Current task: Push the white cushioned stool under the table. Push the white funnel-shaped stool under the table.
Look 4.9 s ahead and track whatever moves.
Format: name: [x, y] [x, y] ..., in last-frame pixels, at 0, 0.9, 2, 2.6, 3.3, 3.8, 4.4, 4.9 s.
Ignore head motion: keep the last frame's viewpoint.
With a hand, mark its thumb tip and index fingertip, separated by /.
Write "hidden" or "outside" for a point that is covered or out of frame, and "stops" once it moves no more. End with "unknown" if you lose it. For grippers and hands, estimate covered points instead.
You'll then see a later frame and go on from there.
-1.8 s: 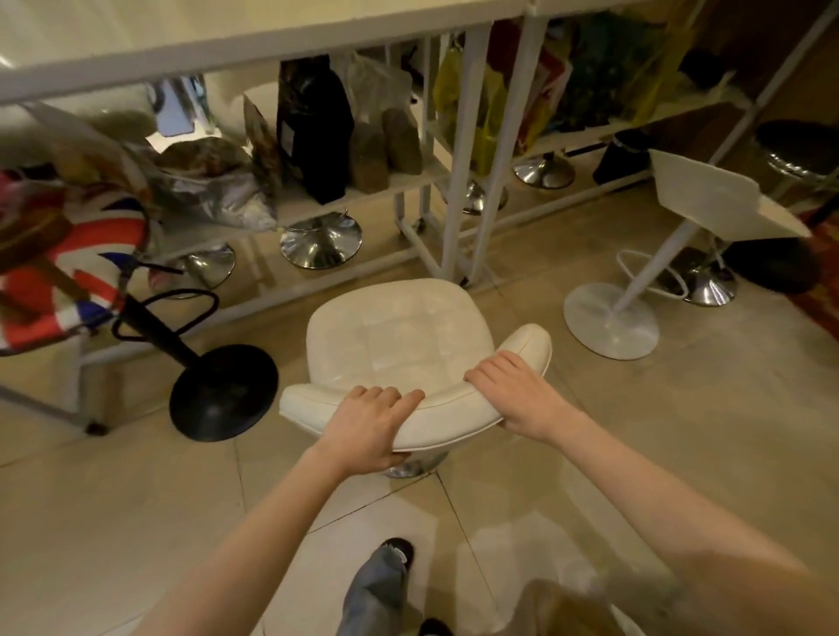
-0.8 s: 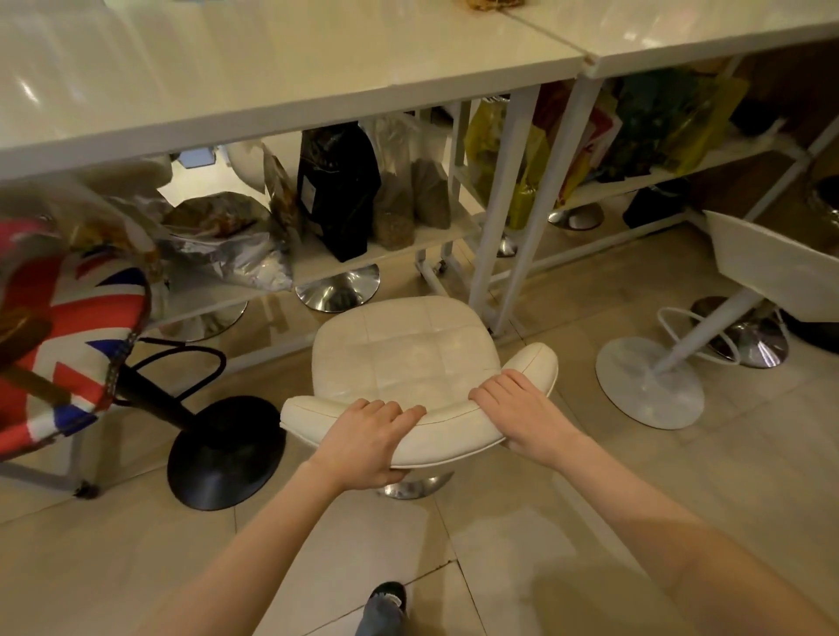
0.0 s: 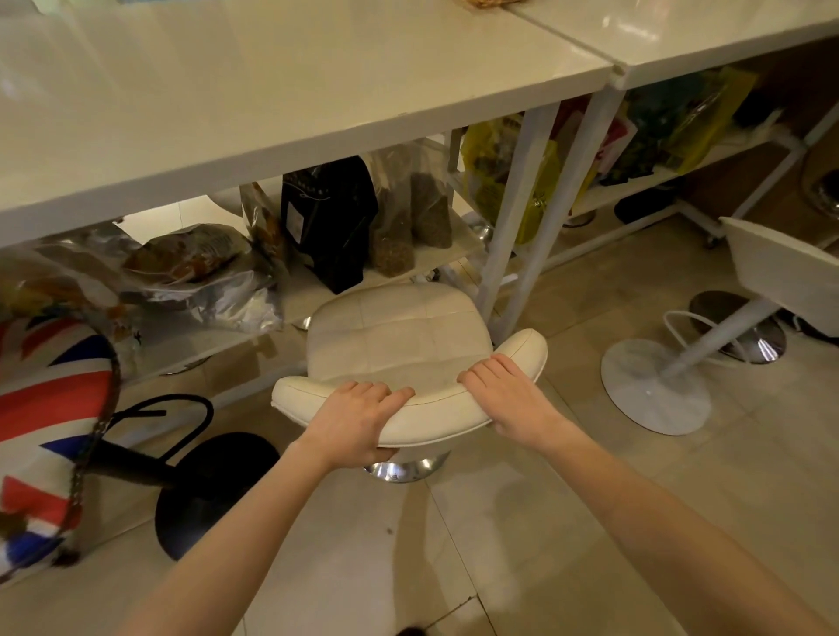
white cushioned stool: [402, 361] [399, 361] [487, 380] stops
left hand: [390, 460]/[405, 394] [475, 448]/[465, 381] [574, 375]/[499, 313] outside outside outside/[836, 298] outside outside/[819, 289]
right hand: [502, 422]/[471, 388] [552, 377]/[515, 354] [582, 372]/[551, 292] outside outside outside outside outside

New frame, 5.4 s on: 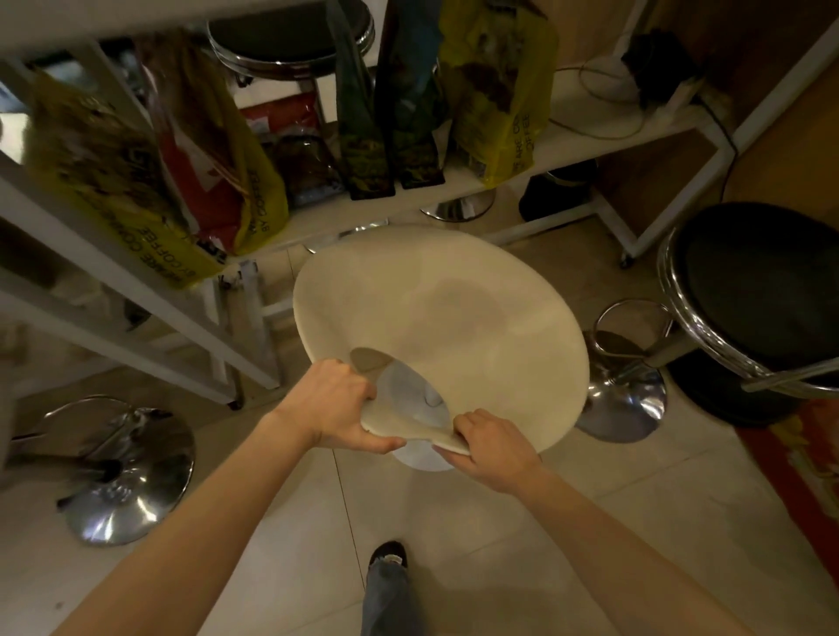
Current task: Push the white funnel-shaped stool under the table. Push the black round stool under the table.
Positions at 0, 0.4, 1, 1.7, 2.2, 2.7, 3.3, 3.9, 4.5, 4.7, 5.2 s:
white funnel-shaped stool: [442, 334] [407, 295] [396, 284] [401, 279] [400, 279] [394, 284] stops
black round stool with chrome backrest: [763, 291] [763, 291] [763, 291] [763, 291] [763, 291] [763, 291] [763, 291] [760, 300] [726, 304] [724, 305] [726, 298]
left hand: [401, 434]/[348, 411] [355, 369]/[315, 353] [376, 354]/[329, 358] [490, 326]/[443, 365] [504, 330]/[445, 357] [651, 246]/[606, 183] outside outside outside outside outside
right hand: [441, 448]/[459, 431] [394, 385]/[422, 383] [411, 369]/[436, 370] [488, 329]/[491, 321] [517, 317]/[494, 304] [637, 266]/[631, 198] outside outside outside outside outside

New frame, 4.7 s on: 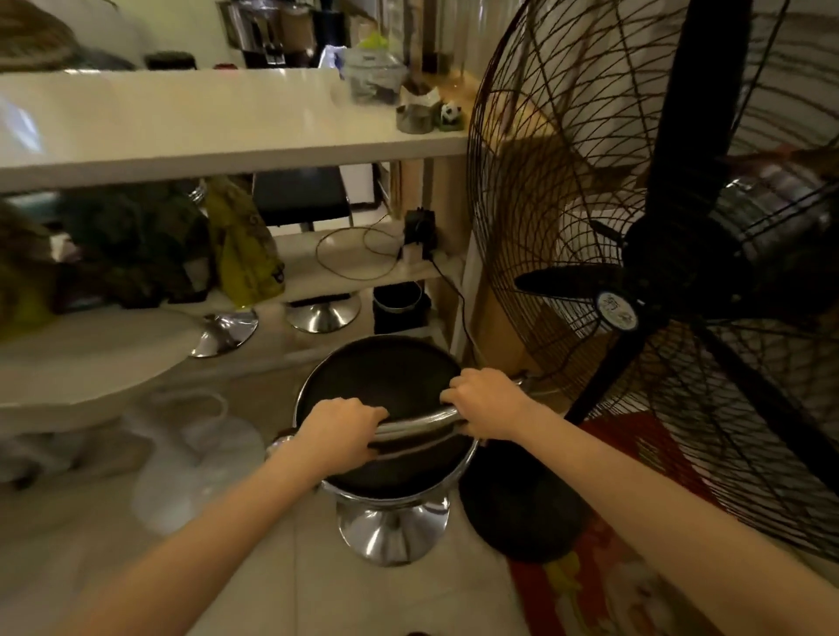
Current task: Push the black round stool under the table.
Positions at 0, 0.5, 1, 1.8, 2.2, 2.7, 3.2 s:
black round stool with chrome backrest: [387, 417] [384, 410] [366, 390] [342, 330] stops
left hand: [384, 438]/[381, 410] [377, 422]/[371, 410] [369, 372]/[362, 364] [308, 268]/[308, 263] [294, 261]/[301, 257] [281, 262]/[298, 256] [295, 268]/[296, 257]
right hand: [450, 423]/[443, 402] [451, 404]/[445, 391] [431, 354]/[422, 344] [364, 259]/[357, 247] [356, 258]/[350, 248] stops

